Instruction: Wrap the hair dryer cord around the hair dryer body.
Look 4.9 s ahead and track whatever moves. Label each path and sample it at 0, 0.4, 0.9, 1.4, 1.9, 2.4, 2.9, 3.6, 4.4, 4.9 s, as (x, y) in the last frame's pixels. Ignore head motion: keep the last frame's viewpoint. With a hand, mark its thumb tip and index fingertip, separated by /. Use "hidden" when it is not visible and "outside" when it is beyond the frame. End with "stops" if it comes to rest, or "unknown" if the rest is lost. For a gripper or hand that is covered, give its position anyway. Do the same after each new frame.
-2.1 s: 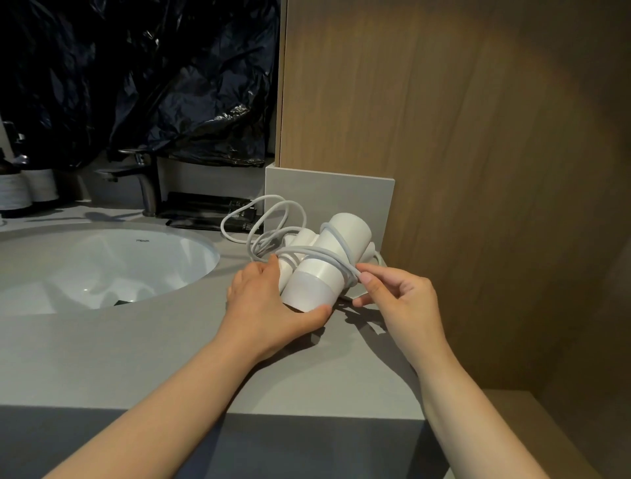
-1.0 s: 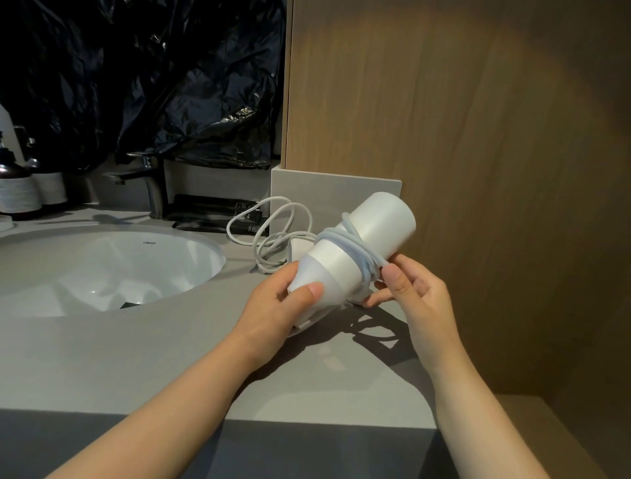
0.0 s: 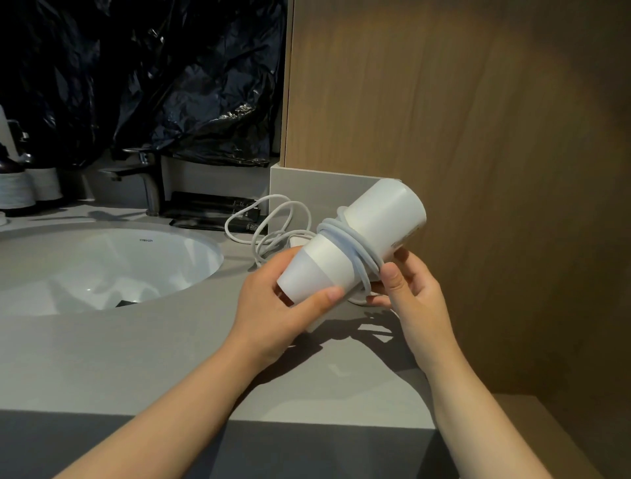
white folding hair dryer with cord: (350, 245) (331, 242) (324, 253) (331, 259) (331, 261) (343, 259) (342, 262) (339, 261) (349, 257) (352, 260)
left hand: (338, 293)/(325, 254) (315, 272)/(309, 257) (293, 248)/(294, 241) (340, 300)/(305, 236) (339, 312)/(306, 245) (336, 311)/(323, 260) (336, 315)/(311, 259) (339, 327)/(323, 264) (319, 299)/(314, 297) (317, 281)/(320, 279)
right hand: (381, 268)/(380, 238) (371, 273)/(379, 239) (371, 274)/(382, 236) (371, 275)/(385, 240) (378, 271)/(385, 234) (367, 276)/(378, 239) (365, 277)/(375, 239) (368, 285)/(382, 241) (378, 275)/(375, 249) (380, 274)/(391, 243)

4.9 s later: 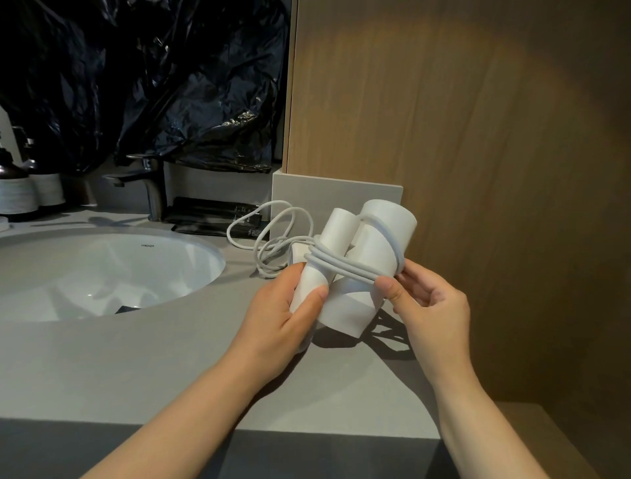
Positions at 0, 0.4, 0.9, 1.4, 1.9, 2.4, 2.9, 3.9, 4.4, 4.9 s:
white folding hair dryer with cord: (355, 267) (354, 261) (339, 259) (342, 259) (334, 256) (344, 256) (342, 254) (324, 245) (332, 256) (327, 266)
left hand: (320, 287)/(322, 286) (311, 273)/(323, 277) (283, 262)/(283, 264) (348, 313)/(304, 253) (341, 309)/(306, 258) (329, 306)/(315, 264) (346, 317)/(320, 265) (293, 263)/(309, 258) (304, 264)/(311, 258) (323, 275)/(312, 257)
right hand: (383, 280)/(393, 249) (395, 269)/(375, 263) (378, 285)/(370, 263) (379, 285)/(376, 259) (375, 281)/(373, 254) (381, 283)/(367, 272) (378, 283)/(363, 269) (371, 278)/(354, 269) (376, 277)/(366, 269) (368, 287)/(368, 266)

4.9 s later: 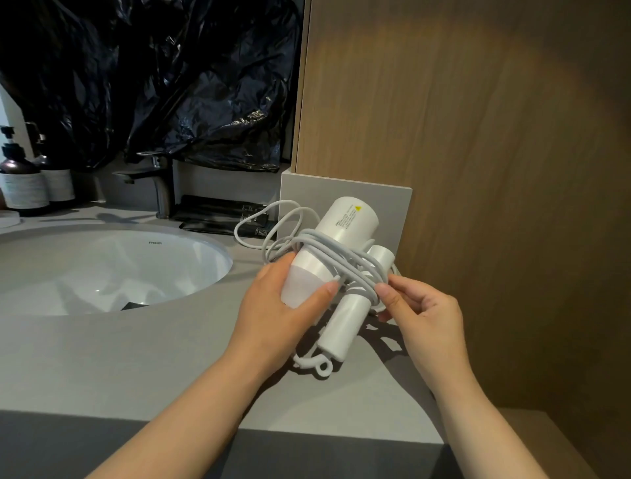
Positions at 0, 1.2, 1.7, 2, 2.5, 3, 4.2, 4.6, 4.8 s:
white folding hair dryer with cord: (337, 267) (334, 275) (345, 276) (347, 276) (346, 280) (343, 278) (350, 308) (346, 308) (341, 317)
left hand: (333, 276)/(323, 257) (368, 329)/(329, 276) (342, 312)/(328, 277) (352, 318)/(343, 276) (336, 298)/(333, 268) (332, 291)/(326, 270) (301, 288)/(297, 308) (305, 311)/(297, 301) (291, 308)/(296, 300)
right hand: (378, 288)/(378, 268) (382, 289)/(379, 268) (382, 285)/(379, 273) (382, 285)/(375, 281) (375, 287)/(370, 283) (375, 287)/(369, 278) (407, 332)/(405, 337) (401, 325)/(395, 330) (401, 304)/(392, 312)

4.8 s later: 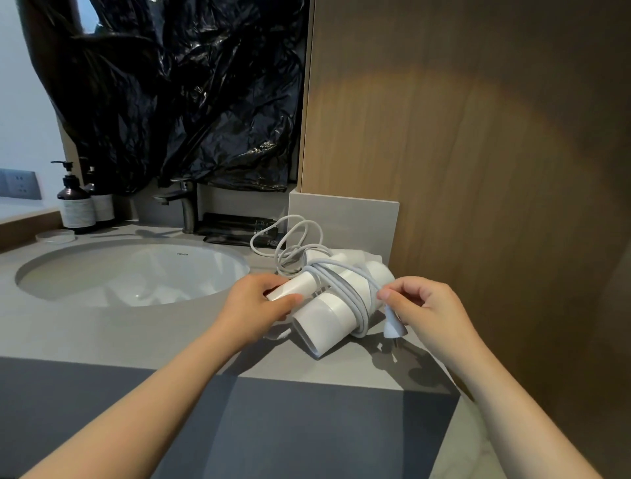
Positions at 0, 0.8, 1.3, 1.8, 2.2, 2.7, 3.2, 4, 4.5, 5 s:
white folding hair dryer with cord: (337, 300) (337, 296) (324, 301) (322, 302) (321, 303) stops
left hand: (299, 296)/(303, 289) (321, 282)/(321, 264) (305, 286)/(303, 281) (299, 281)/(306, 280) (299, 278)/(304, 276) (293, 273)/(299, 268) (297, 274)/(301, 268) (296, 276)/(299, 268) (294, 275)/(297, 268) (296, 276)/(299, 280)
right hand: (380, 289)/(374, 295) (372, 248)/(366, 253) (333, 231)/(325, 240) (325, 234)/(319, 240) (313, 244)/(311, 246) (315, 248)/(314, 250) (308, 256)/(307, 251) (319, 264)/(316, 246) (309, 262)/(303, 262) (310, 255)/(305, 256)

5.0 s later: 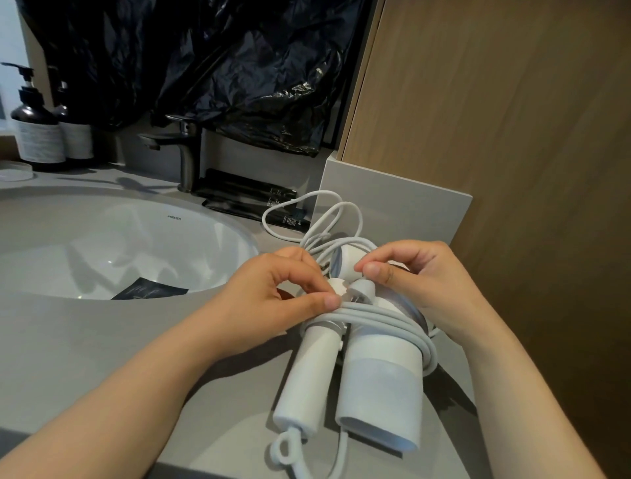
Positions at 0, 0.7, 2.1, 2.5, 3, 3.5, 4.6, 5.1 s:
white folding hair dryer with cord: (367, 351) (346, 354) (347, 347) (340, 338) (337, 332) (340, 331) (339, 337) (351, 343)
left hand: (341, 300)/(340, 302) (337, 274)/(331, 291) (321, 298)/(314, 293) (321, 292)/(330, 282) (313, 281)/(322, 266) (307, 279)/(321, 261) (307, 282)/(317, 267) (316, 311)/(319, 296)
right hand: (362, 263)/(355, 264) (361, 241)/(363, 227) (347, 270)/(348, 272) (348, 270)/(347, 272) (353, 267)/(337, 261) (354, 273)/(346, 276) (353, 271)/(329, 282) (340, 352)/(351, 330)

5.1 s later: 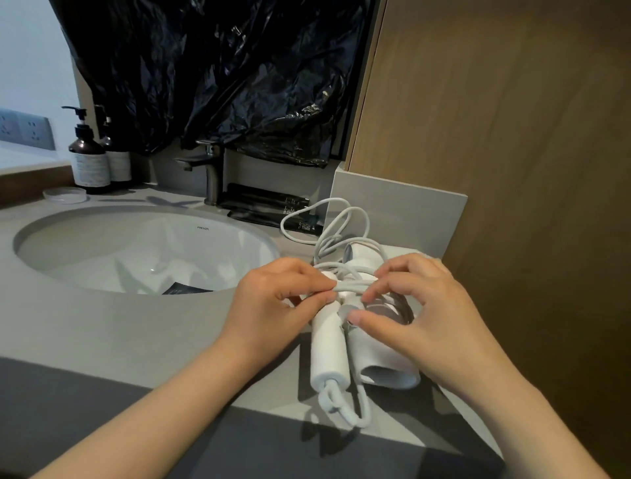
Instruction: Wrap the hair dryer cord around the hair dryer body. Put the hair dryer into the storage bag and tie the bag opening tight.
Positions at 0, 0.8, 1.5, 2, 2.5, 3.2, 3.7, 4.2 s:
white folding hair dryer with cord: (363, 328) (362, 319) (358, 316) (358, 312) (356, 311) (329, 298) (329, 298) hidden
left hand: (332, 294)/(335, 282) (319, 308)/(329, 296) (320, 310)/(331, 299) (327, 311)/(331, 301) (341, 339)/(334, 302) outside outside outside
right hand: (352, 316)/(360, 305) (396, 331)/(395, 335) (404, 317)/(404, 315) (414, 330)/(407, 323) (439, 345)/(443, 325) outside outside outside

